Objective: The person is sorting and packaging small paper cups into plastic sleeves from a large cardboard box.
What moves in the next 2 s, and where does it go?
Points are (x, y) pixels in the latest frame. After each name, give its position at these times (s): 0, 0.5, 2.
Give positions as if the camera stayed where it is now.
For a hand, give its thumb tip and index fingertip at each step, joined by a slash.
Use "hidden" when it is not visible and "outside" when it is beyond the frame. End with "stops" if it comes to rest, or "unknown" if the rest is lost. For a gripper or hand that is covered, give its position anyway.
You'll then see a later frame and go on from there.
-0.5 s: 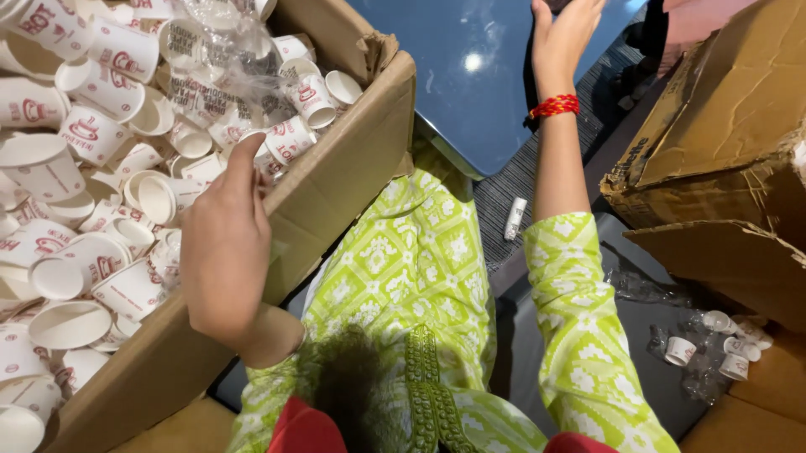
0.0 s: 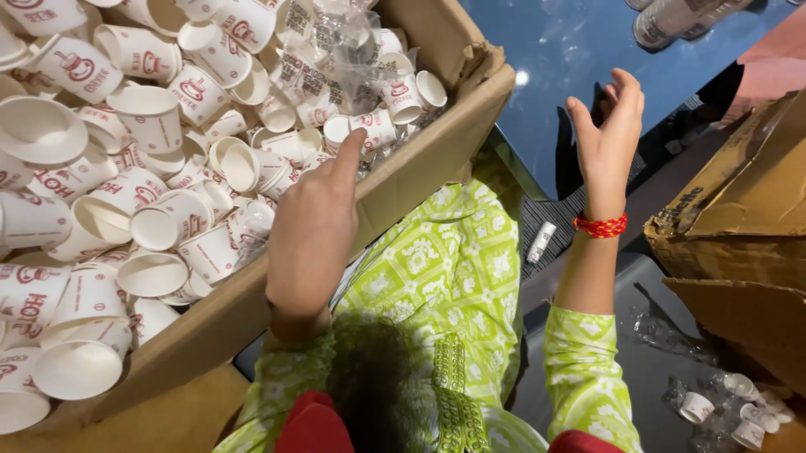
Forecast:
left hand: (338, 185)/(352, 133) (395, 203)/(357, 192) (522, 250)/(535, 199)
right hand: (571, 99)/(616, 71) (295, 86)/(265, 6) (550, 157)/(614, 129)

